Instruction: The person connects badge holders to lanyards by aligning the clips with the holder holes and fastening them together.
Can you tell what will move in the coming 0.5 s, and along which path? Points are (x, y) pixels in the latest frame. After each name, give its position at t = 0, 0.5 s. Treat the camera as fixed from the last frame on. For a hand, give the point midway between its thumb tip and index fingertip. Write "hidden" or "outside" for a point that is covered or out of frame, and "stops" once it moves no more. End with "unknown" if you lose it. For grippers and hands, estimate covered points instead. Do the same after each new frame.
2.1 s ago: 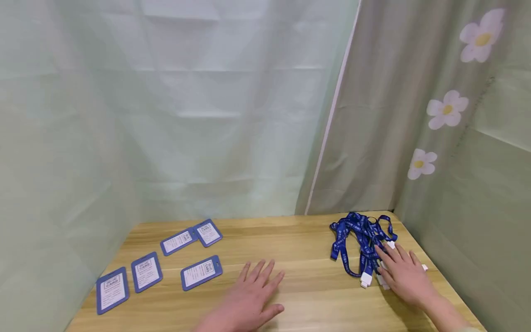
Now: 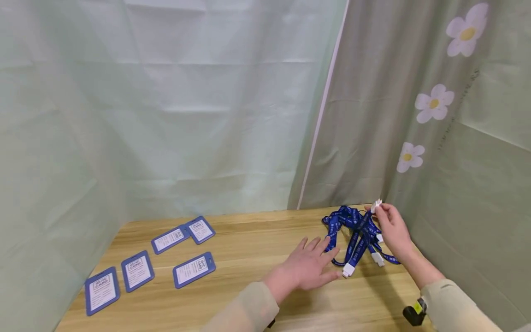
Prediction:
blue lanyard with white clip: (362, 231) (359, 203)
right hand: (366, 208) (395, 141)

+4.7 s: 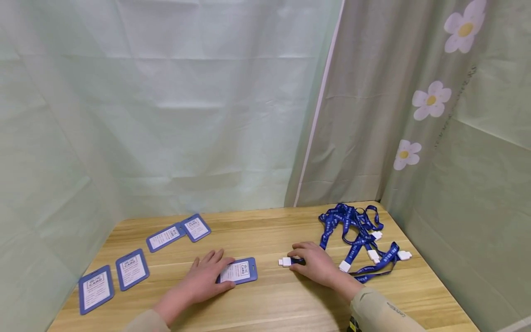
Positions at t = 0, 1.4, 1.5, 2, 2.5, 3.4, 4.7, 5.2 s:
blue lanyard with white clip: (362, 275) (354, 273) (354, 274) (354, 273) (353, 273) (348, 273) stops
right hand: (280, 262) (273, 266) (272, 267) (272, 265) (270, 265) (267, 265) stops

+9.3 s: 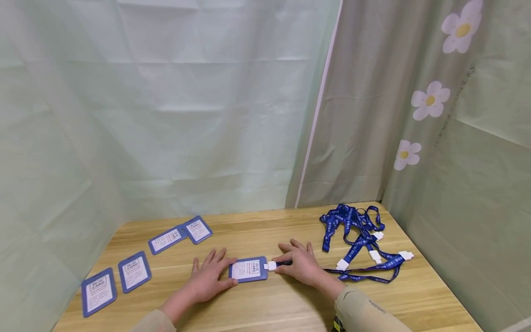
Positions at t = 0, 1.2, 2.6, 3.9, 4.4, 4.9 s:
blue lanyard with white clip: (347, 275) hidden (336, 273) (319, 275) (316, 283) (289, 275)

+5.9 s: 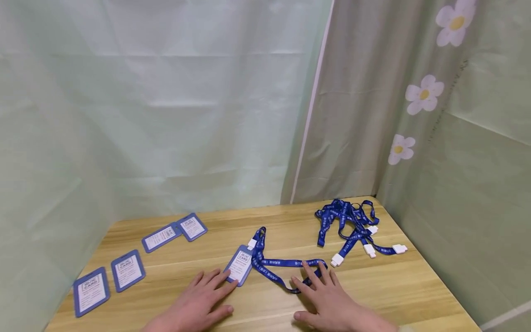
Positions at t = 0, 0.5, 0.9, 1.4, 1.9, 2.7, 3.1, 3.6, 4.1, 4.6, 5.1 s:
blue badge holder with white card: (240, 265) (242, 264) (253, 256) (258, 240) (266, 232) stops
blue lanyard with white clip: (287, 272) (275, 269) (278, 248) (279, 229) (283, 215) stops
left hand: (228, 296) (235, 295) (246, 284) (257, 264) (266, 255) (268, 254) (265, 249) (249, 250) (257, 271) unknown
right hand: (283, 297) (261, 302) (265, 268) (267, 243) (273, 226) (280, 222) (278, 227) (281, 237) (305, 254) (359, 241) (385, 244)

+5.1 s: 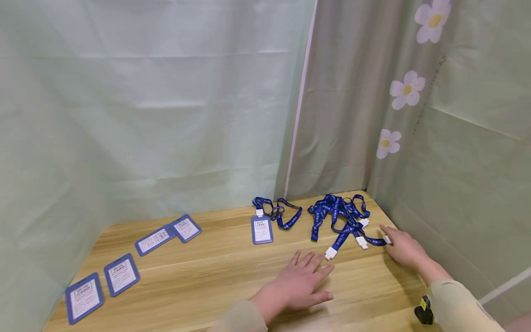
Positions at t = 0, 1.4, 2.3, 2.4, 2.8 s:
blue lanyard with white clip: (353, 227) (352, 227) (350, 214) (350, 211) (347, 201)
right hand: (376, 236) (366, 244) (365, 177) (366, 170) (374, 148)

